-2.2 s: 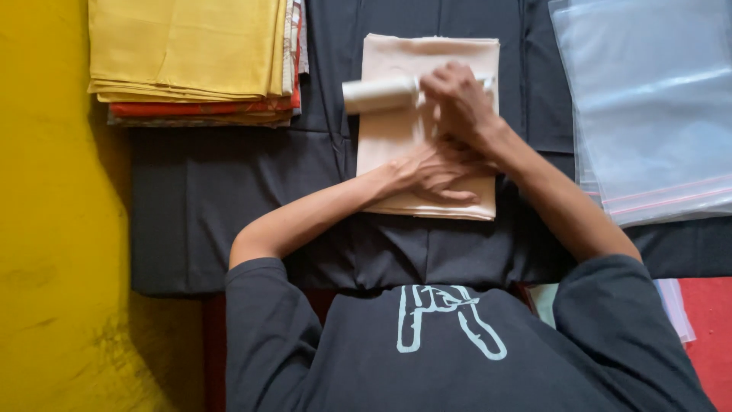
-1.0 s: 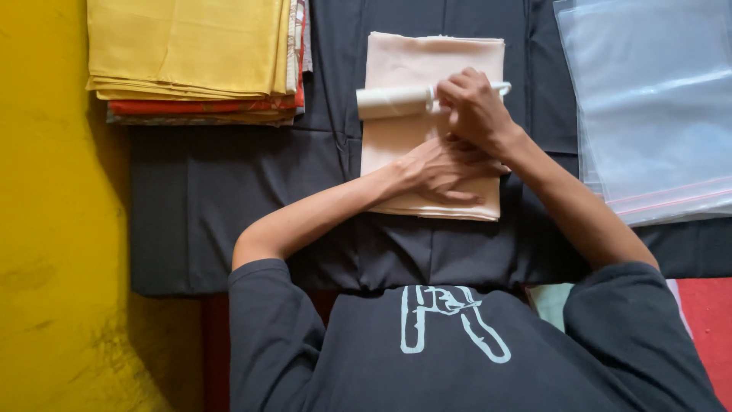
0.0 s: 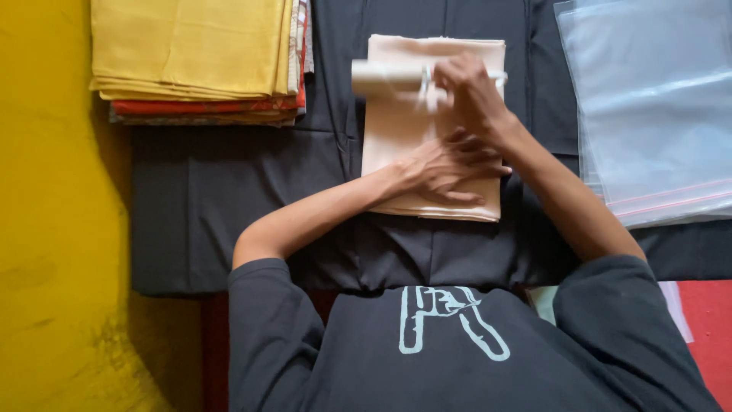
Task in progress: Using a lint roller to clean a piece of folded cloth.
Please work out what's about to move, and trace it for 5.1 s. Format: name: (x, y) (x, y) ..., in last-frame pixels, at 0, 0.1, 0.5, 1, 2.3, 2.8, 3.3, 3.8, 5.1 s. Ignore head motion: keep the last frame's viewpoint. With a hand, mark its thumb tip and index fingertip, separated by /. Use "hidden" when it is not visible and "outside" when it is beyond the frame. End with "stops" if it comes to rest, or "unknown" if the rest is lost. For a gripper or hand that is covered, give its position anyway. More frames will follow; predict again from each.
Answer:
white lint roller: (407, 78) (407, 103) (399, 50) (405, 45) (411, 92) (417, 130) (414, 155) (418, 136) (411, 164)
left hand: (479, 201)/(507, 171) (480, 200)/(502, 172) (483, 200)/(508, 167) (485, 202)/(512, 168) (451, 230)/(478, 207) (452, 224)/(477, 210) (448, 229)/(471, 216) (450, 226)/(478, 212) (450, 231)/(468, 222)
right hand: (451, 82)/(443, 86) (457, 108)/(443, 109) (435, 53)/(435, 55) (450, 54)/(438, 53) (446, 98)/(442, 100) (453, 133)/(450, 138) (446, 160)/(448, 159) (459, 141)/(456, 146) (443, 165)/(440, 167)

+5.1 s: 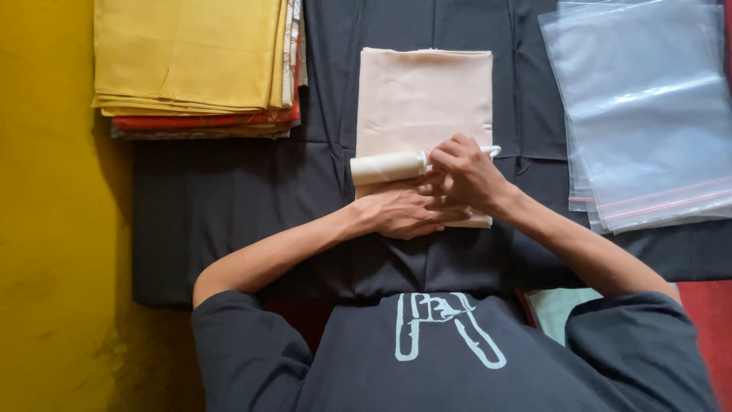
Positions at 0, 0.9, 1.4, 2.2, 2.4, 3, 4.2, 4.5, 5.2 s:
white lint roller: (406, 165) (398, 107) (398, 117) (420, 103) (447, 162) (440, 157) (435, 159) (435, 112) (432, 108)
left hand: (445, 232)/(463, 223) (445, 226)/(474, 210) (445, 225)/(471, 214) (442, 225)/(470, 214) (436, 225)/(467, 219) stops
right hand: (438, 166)/(435, 168) (442, 110)/(431, 108) (435, 125)/(432, 124) (458, 115)/(456, 118) (492, 166)/(483, 173) (484, 156)/(480, 167) (487, 166)/(474, 165) (479, 122)/(471, 124) (474, 116)/(466, 121)

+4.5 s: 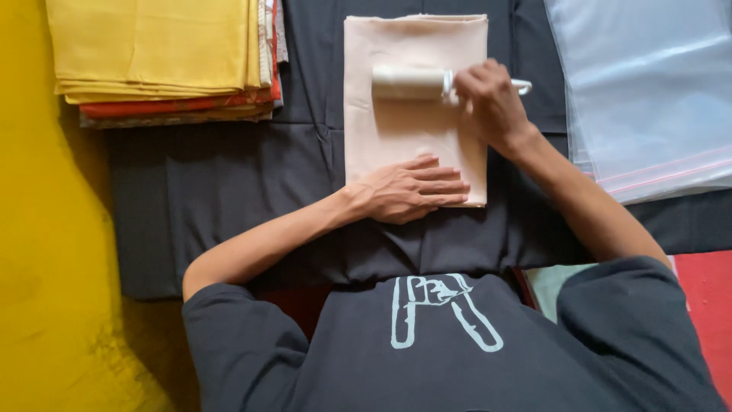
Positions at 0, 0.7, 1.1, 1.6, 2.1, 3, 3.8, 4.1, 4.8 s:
white lint roller: (428, 84) (425, 80) (423, 126) (499, 97) (486, 77) (476, 120) (470, 156) (469, 90) (464, 85)
left hand: (434, 210)/(465, 197) (431, 211)/(463, 199) (428, 213)/(461, 200) (427, 214)/(466, 195) (452, 228)/(484, 211) stops
right hand: (474, 93)/(467, 96) (470, 86)/(461, 92) (472, 140)/(460, 134) (547, 115)/(539, 116) (529, 93)/(521, 91) (512, 123)/(511, 137) (513, 160)/(502, 165) (515, 98)/(501, 102) (514, 95)/(502, 97)

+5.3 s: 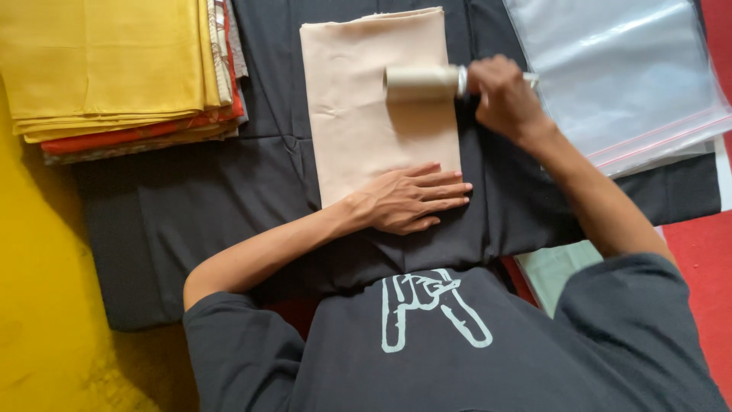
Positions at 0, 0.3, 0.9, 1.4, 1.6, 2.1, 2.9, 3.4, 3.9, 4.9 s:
white lint roller: (441, 81) (442, 133) (446, 102) (448, 80) (455, 91) (454, 132) (450, 190) (443, 139) (447, 140) (447, 189)
left hand: (438, 221)/(468, 200) (435, 221)/(465, 202) (437, 222)/(468, 202) (442, 225)/(472, 201) (444, 212)/(477, 190) (444, 76)/(462, 63) (433, 81)/(453, 62) stops
right hand: (492, 87)/(478, 89) (493, 130)/(481, 134) (503, 111)/(490, 114) (497, 86)/(486, 89) (499, 100)/(492, 98) (499, 136)/(494, 136) (498, 187)/(484, 188) (490, 145)/(482, 146) (496, 147)/(488, 148) (491, 190)/(483, 191)

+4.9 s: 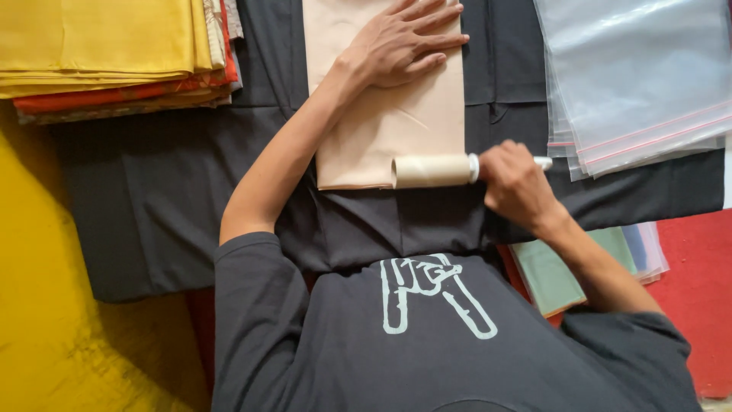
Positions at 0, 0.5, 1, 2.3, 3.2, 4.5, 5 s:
white lint roller: (452, 171) (454, 134) (454, 105) (458, 112) (455, 167) (421, 171) (416, 165)
left hand: (444, 58)/(469, 38) (445, 56)/(470, 36) (448, 57)/(471, 36) (449, 55)/(471, 35) (447, 53)/(473, 24) (440, 49)/(461, 19) (439, 46)/(459, 18)
right hand: (497, 174)/(489, 174) (502, 144)/(495, 144) (500, 107)/(496, 108) (506, 121)/(497, 122) (504, 168)/(494, 172) (466, 164)/(460, 174) (465, 165)/(458, 168)

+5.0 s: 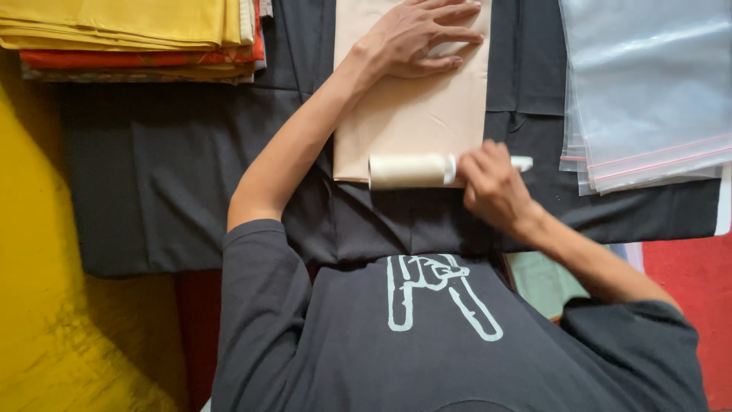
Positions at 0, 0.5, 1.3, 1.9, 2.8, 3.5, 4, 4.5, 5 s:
white lint roller: (429, 171) (438, 125) (428, 182) (432, 179) (390, 130) (389, 109) (390, 109) (429, 142) (542, 77)
left hand: (463, 59)/(484, 35) (467, 62)/(485, 37) (464, 63)/(485, 41) (463, 63)/(485, 41) (435, 67)/(466, 34) (428, 68)/(465, 34) (431, 69)/(467, 33) (437, 70)/(463, 42) (453, 60)/(498, 60)
right hand: (476, 175)/(470, 177) (471, 130)/(475, 139) (474, 183)/(466, 188) (478, 178)/(472, 184) (440, 137)/(430, 139) (432, 117)/(429, 121) (428, 113)/(428, 120) (473, 172)/(464, 163) (532, 129)/(546, 112)

